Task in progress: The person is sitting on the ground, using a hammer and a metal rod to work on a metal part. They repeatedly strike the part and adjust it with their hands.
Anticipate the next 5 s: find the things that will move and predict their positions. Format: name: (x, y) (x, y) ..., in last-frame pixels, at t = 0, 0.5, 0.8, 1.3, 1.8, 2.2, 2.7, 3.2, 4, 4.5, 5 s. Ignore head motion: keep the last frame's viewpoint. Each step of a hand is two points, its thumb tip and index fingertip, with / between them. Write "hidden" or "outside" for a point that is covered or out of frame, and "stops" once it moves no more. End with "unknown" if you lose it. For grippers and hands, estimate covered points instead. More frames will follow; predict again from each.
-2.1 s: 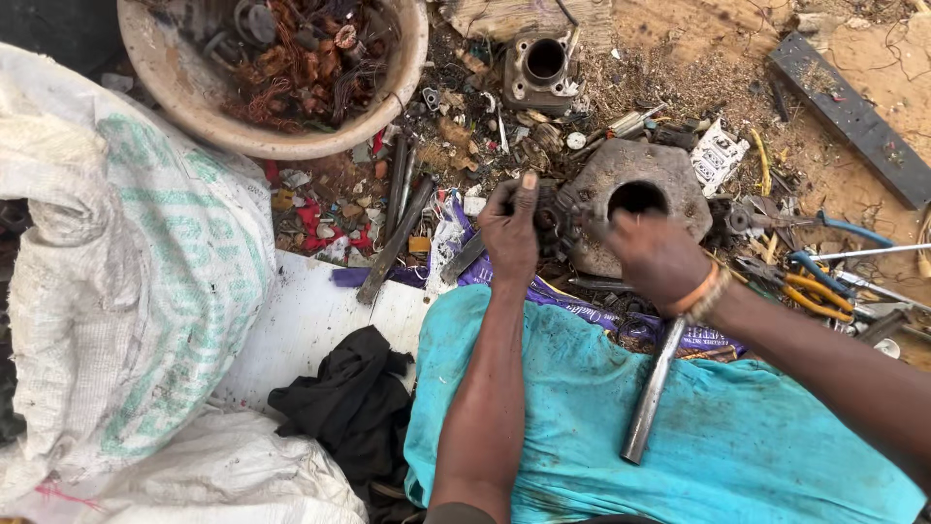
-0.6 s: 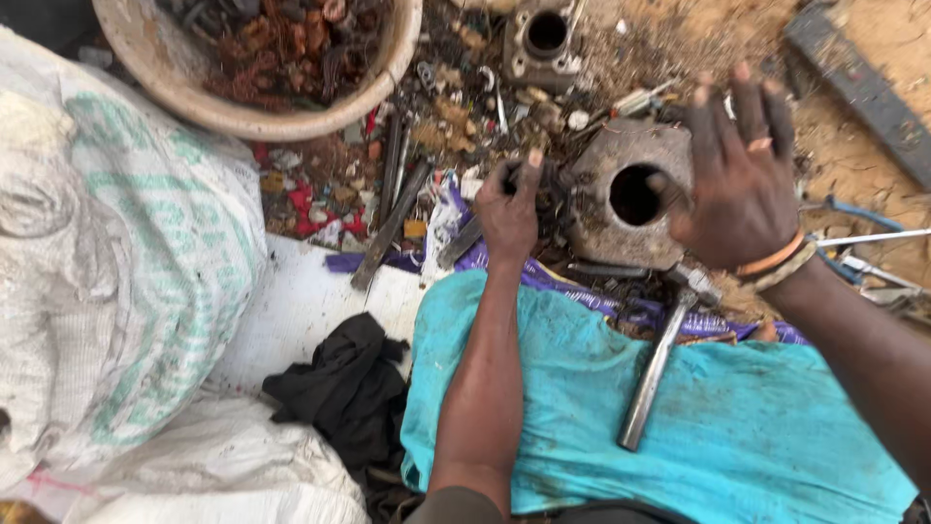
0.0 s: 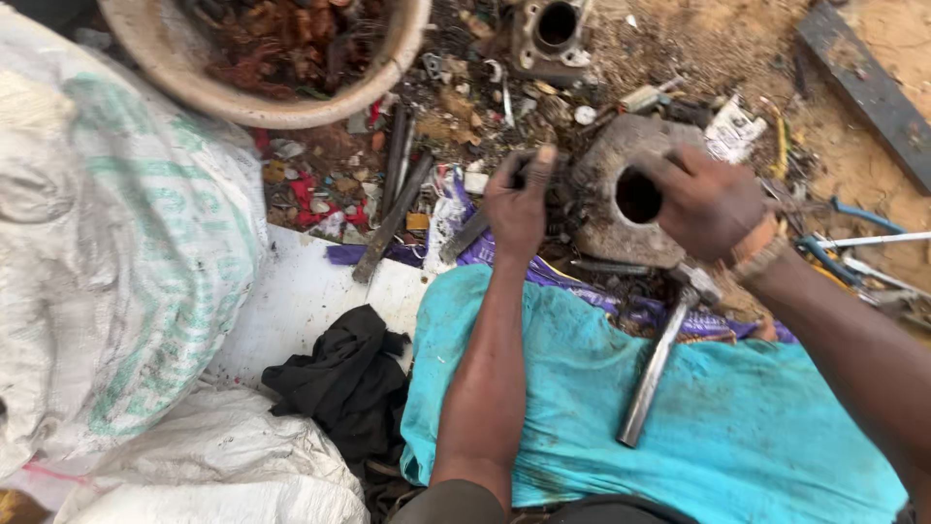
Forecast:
dark round motor stator with wire windings: (550, 196) (548, 196) (551, 196) (562, 195) (563, 195) (564, 199) (560, 191) (563, 192) (574, 192) (563, 187) (565, 189)
left hand: (546, 156)/(544, 162) (541, 157)/(542, 163) (553, 161)/(547, 163) (555, 156)/(554, 161) (562, 157)/(556, 163) (562, 158)/(552, 164) (540, 156)/(551, 158) (558, 154)/(554, 158) (572, 157)/(569, 158) (562, 151)/(560, 155) (564, 151)/(555, 158)
right hand: (657, 212)/(631, 190) (640, 288)/(617, 279) (664, 284)/(633, 277) (667, 189)/(667, 157) (662, 225)/(648, 214) (657, 258)/(644, 248) (719, 180)/(703, 150) (647, 221)/(623, 207) (692, 176)/(667, 156) (741, 150)/(731, 102) (662, 237)/(622, 211)

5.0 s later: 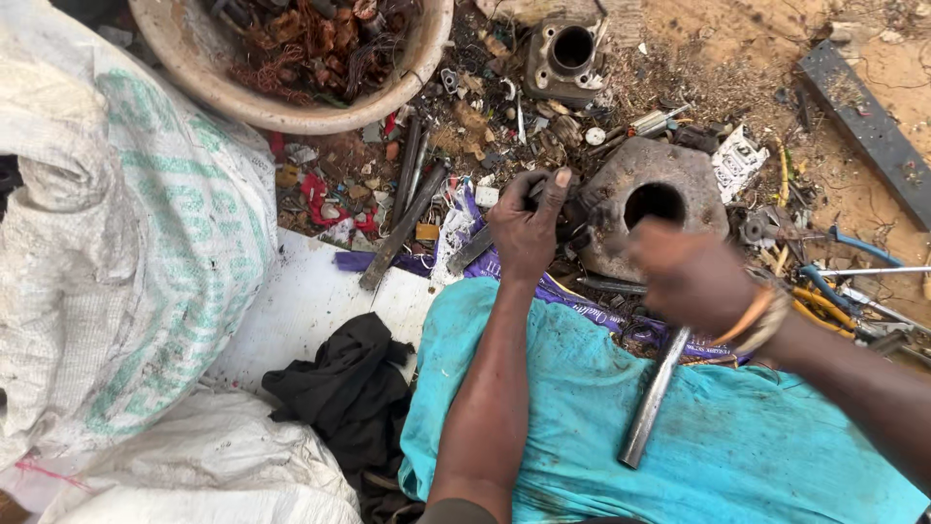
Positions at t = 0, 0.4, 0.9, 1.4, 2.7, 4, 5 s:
dark round motor stator with wire windings: (561, 213) (576, 213) (557, 212) (555, 213) (581, 229) (560, 211) (676, 304)
left hand: (561, 177)/(553, 182) (574, 179)/(561, 184) (550, 174)/(551, 178) (548, 170)/(551, 181) (579, 198)/(578, 196) (560, 186)/(556, 183) (675, 256)/(669, 245)
right hand: (653, 264)/(615, 237) (668, 220)/(671, 212) (672, 275)/(646, 256) (685, 243)/(676, 214) (688, 214)/(682, 178) (658, 308)/(654, 309) (694, 307)/(683, 281)

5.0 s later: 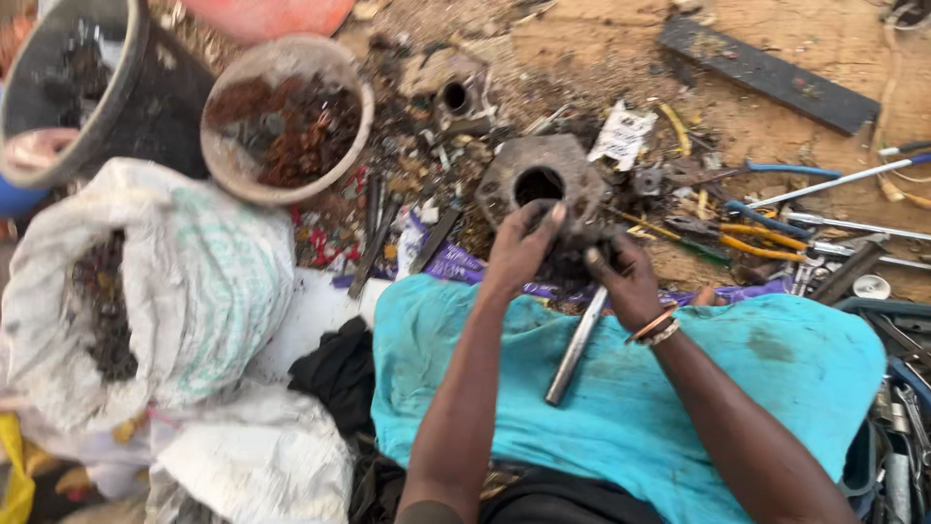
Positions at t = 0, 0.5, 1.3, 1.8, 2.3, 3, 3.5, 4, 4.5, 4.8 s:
dark round motor stator with wire windings: (575, 255) (620, 235) (655, 236) (649, 246) (618, 279) (615, 259) (620, 269) (634, 263) (619, 252) (630, 262)
left hand: (554, 215)/(555, 208) (574, 180)/(579, 181) (474, 143)/(480, 141) (592, 195)/(602, 189) (509, 159)/(521, 162) (594, 214)/(597, 203) (540, 183)/(542, 181) (486, 183)/(514, 192) (550, 209)/(552, 209) (519, 197)/(516, 198)
right hand: (588, 254)/(582, 235) (639, 229)/(628, 215) (665, 214)/(666, 228) (658, 226)/(647, 225) (622, 263)/(612, 256) (629, 238)/(615, 242) (619, 253)/(616, 250) (643, 228)/(626, 238) (629, 240)/(620, 235) (616, 259)/(614, 252)

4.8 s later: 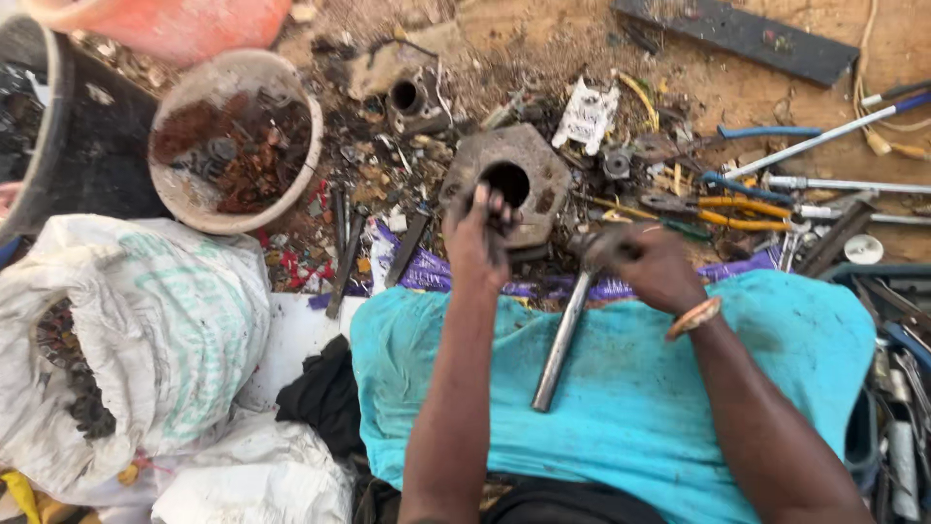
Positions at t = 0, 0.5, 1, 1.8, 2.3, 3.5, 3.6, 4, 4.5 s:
dark round motor stator with wire windings: (612, 253) (605, 256) (627, 240) (640, 241) (632, 241) (694, 197) (691, 198) (720, 196) (690, 196)
left hand: (490, 195)/(487, 197) (428, 189)/(457, 181) (529, 197)/(535, 192) (508, 204)/(536, 195) (518, 182)/(521, 174) (490, 207)/(412, 199) (510, 201)/(438, 182) (504, 165)/(494, 157) unknown
right hand: (597, 251)/(595, 243) (607, 225)/(590, 232) (632, 212)/(616, 225) (650, 202)/(638, 203) (631, 222)/(611, 222) (726, 180)/(719, 174) (724, 181)/(717, 173) (762, 180)/(749, 167) (740, 185)/(711, 168)

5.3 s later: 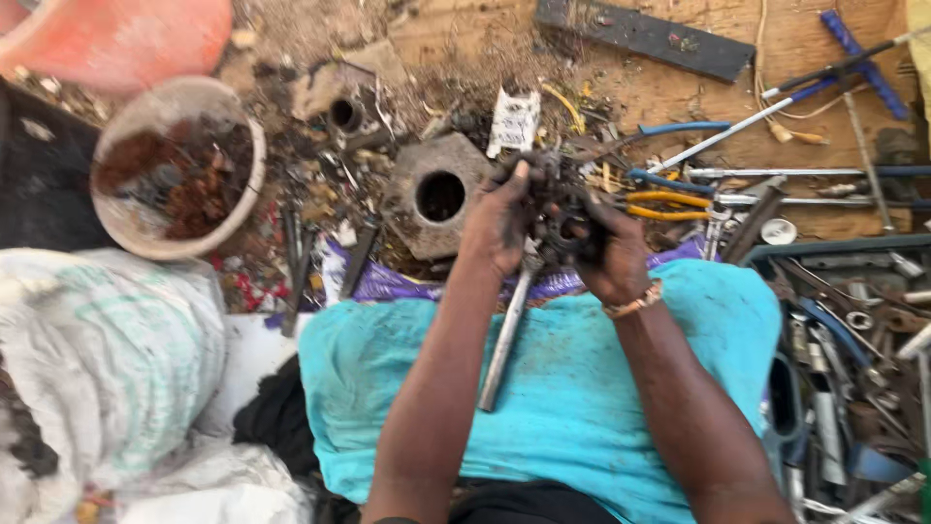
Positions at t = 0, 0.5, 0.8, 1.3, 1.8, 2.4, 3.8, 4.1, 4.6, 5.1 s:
dark round motor stator with wire windings: (573, 227) (582, 204) (562, 222) (564, 216) (548, 224) (567, 222) (577, 239) (564, 249) (594, 226) (573, 249)
left hand: (523, 169)/(531, 162) (456, 145)/(458, 140) (467, 162)/(490, 154) (523, 169)/(532, 165) (507, 165)/(511, 165) (521, 160)/(532, 157) (512, 181)/(525, 180) (478, 170)/(484, 175) (448, 172)/(477, 166) (489, 163)/(495, 164)
right hand: (597, 195)/(582, 201) (586, 197)/(574, 191) (568, 207)/(557, 206) (578, 198)/(567, 197) (550, 221)/(548, 209) (568, 206)/(557, 201) (597, 200)/(578, 201) (566, 215)/(564, 228) (606, 191)/(581, 201) (575, 212)/(571, 211)

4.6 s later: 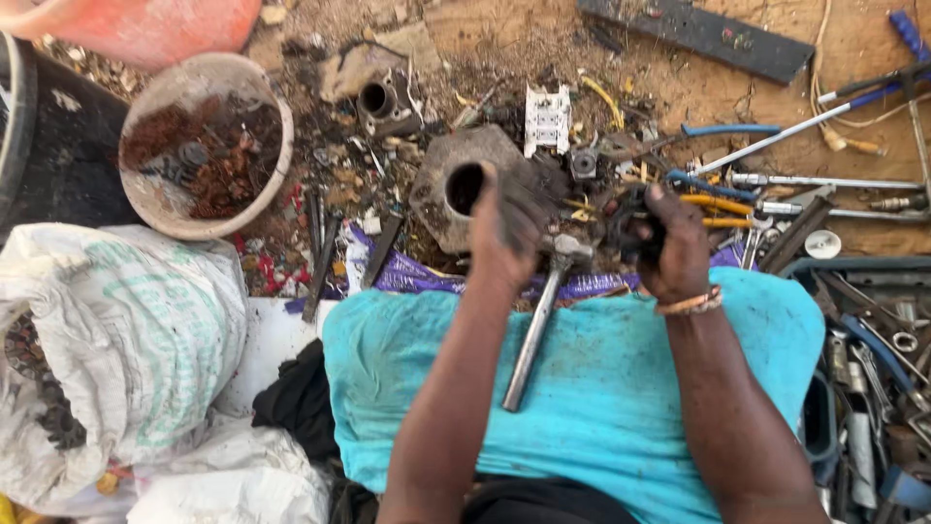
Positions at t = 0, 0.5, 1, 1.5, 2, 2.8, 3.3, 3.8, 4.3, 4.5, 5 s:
dark round motor stator with wire windings: (640, 227) (615, 249) (640, 227) (612, 245) (621, 233) (595, 259) (618, 237) (596, 254) (605, 246) (613, 216) (591, 261)
left hand: (489, 164)/(519, 159) (533, 157)/(539, 158) (526, 166)/(522, 153) (541, 164)/(552, 164) (505, 171)/(527, 162) (481, 157)/(488, 156) (537, 184)/(549, 183) (477, 166)/(489, 165) (532, 181)/(549, 181) (522, 178)/(534, 180) (458, 166)/(475, 171)
right hand: (656, 191)/(628, 201) (620, 211)/(614, 210) (662, 187)/(648, 199) (622, 209)/(614, 210) (635, 200)/(615, 203) (597, 228)/(589, 230) (635, 194)/(618, 204) (592, 231)/(584, 229) (621, 205)/(602, 211) (615, 208)/(605, 212) (591, 237)/(582, 251)

